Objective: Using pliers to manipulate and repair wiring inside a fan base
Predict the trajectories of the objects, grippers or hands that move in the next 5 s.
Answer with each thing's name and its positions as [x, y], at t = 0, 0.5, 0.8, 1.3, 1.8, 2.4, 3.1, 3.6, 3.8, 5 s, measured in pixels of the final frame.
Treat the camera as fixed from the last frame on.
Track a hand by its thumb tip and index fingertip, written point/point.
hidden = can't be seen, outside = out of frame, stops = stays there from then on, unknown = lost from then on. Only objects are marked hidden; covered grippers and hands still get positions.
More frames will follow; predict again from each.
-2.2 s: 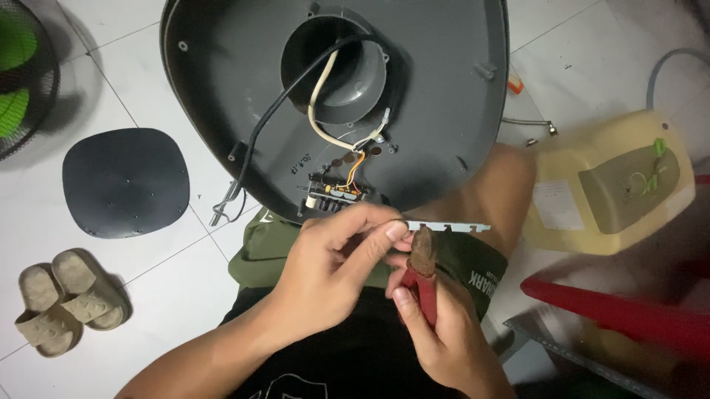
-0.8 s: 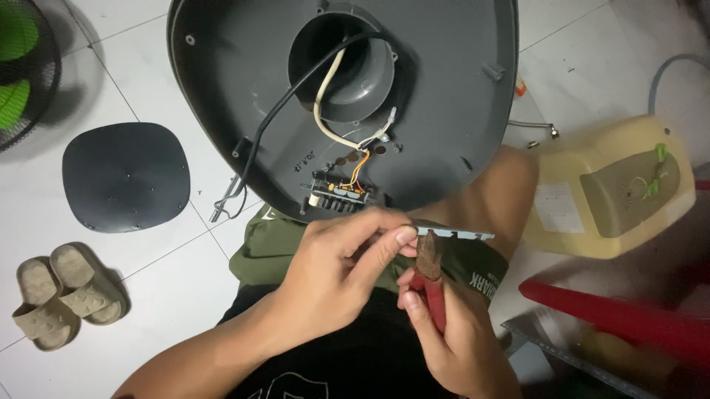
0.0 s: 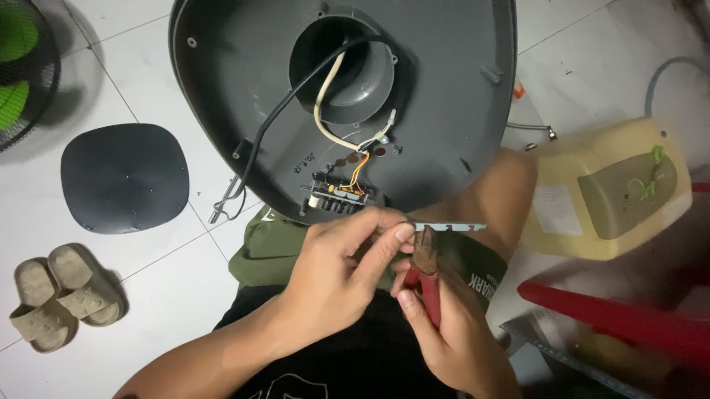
red-handled pliers: [425, 274] [427, 274] [425, 274] [427, 275] [422, 269] [426, 270] [451, 270] [456, 273] [458, 273] [463, 274]
left hand: [406, 236]/[410, 240] [408, 237]/[413, 241] [408, 238]/[413, 240] [408, 238]/[413, 240] [406, 237]/[411, 236] [402, 237]/[407, 231] [410, 237]/[417, 232] [405, 241]/[422, 234] stops
right hand: [405, 299]/[398, 285] [407, 300]/[400, 275] [407, 302]/[403, 278] [409, 302]/[401, 285] [404, 294]/[401, 285] [415, 288]/[425, 256] [435, 279]/[456, 246] [440, 287]/[455, 247] [443, 291]/[462, 244] [448, 280]/[480, 244]

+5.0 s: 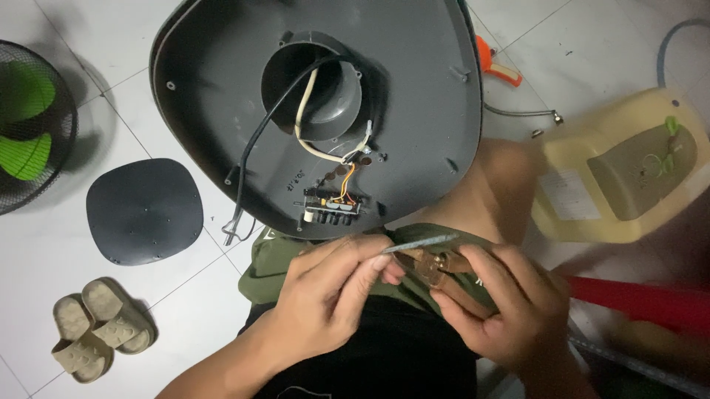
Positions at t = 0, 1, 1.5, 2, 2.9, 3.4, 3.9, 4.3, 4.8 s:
right hand: [440, 286]/[464, 248] [452, 278]/[458, 240] [460, 268]/[458, 224] [452, 265]/[457, 224] [441, 285]/[463, 246] [442, 277]/[465, 244] [444, 280]/[466, 245] [452, 300]/[446, 263] [445, 297]/[435, 262]

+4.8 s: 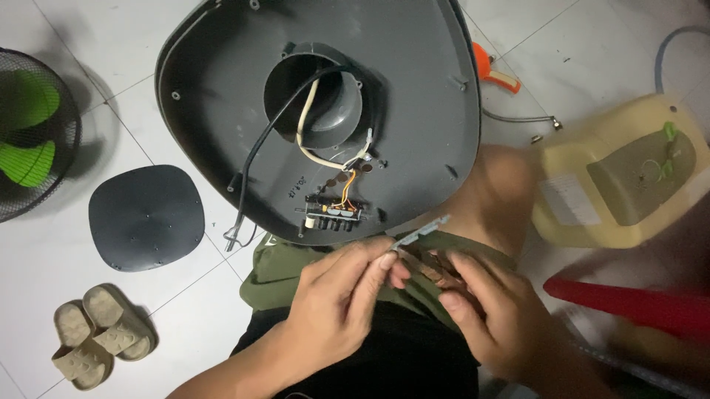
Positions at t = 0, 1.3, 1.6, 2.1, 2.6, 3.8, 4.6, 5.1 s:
red-handled pliers: [449, 279] [444, 274] [444, 273] [436, 278] [434, 276] [435, 281] [435, 278] [433, 275]
notched metal strip: [420, 232] [414, 224] [414, 230] [413, 225] [421, 222] [419, 218] [419, 215] [413, 214]
right hand: [448, 299]/[437, 265] [433, 282]/[448, 251] [432, 281]/[451, 248] [434, 290]/[425, 265] [435, 291]/[420, 290] [423, 292]/[436, 294] [423, 291]/[434, 291] [421, 283]/[434, 288]

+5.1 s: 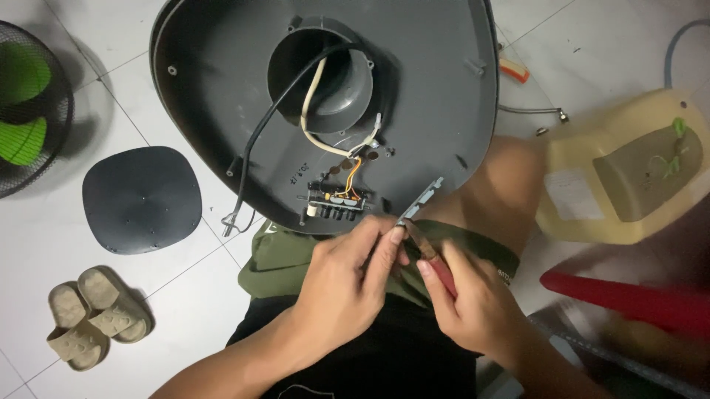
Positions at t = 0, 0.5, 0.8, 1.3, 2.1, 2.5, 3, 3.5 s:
red-handled pliers: [436, 264] [429, 262] [428, 259] [428, 249] [491, 288] [474, 309] [443, 318] [493, 299]
notched metal strip: [419, 202] [416, 199] [413, 197] [407, 191] [454, 224] [484, 254] [473, 268] [463, 224]
left hand: [399, 237]/[404, 240] [395, 236]/[400, 236] [394, 233]/[397, 233] [391, 221]/[401, 234] [417, 254]/[417, 270] [435, 279]/[440, 283] [425, 289]/[417, 288] [423, 254]/[427, 265]
right hand: [424, 272]/[437, 277] [416, 261]/[428, 268] [416, 256]/[423, 257] [409, 241]/[426, 246] [463, 286]/[460, 273] [444, 298]/[440, 271] [424, 302]/[420, 290] [468, 295]/[461, 281]

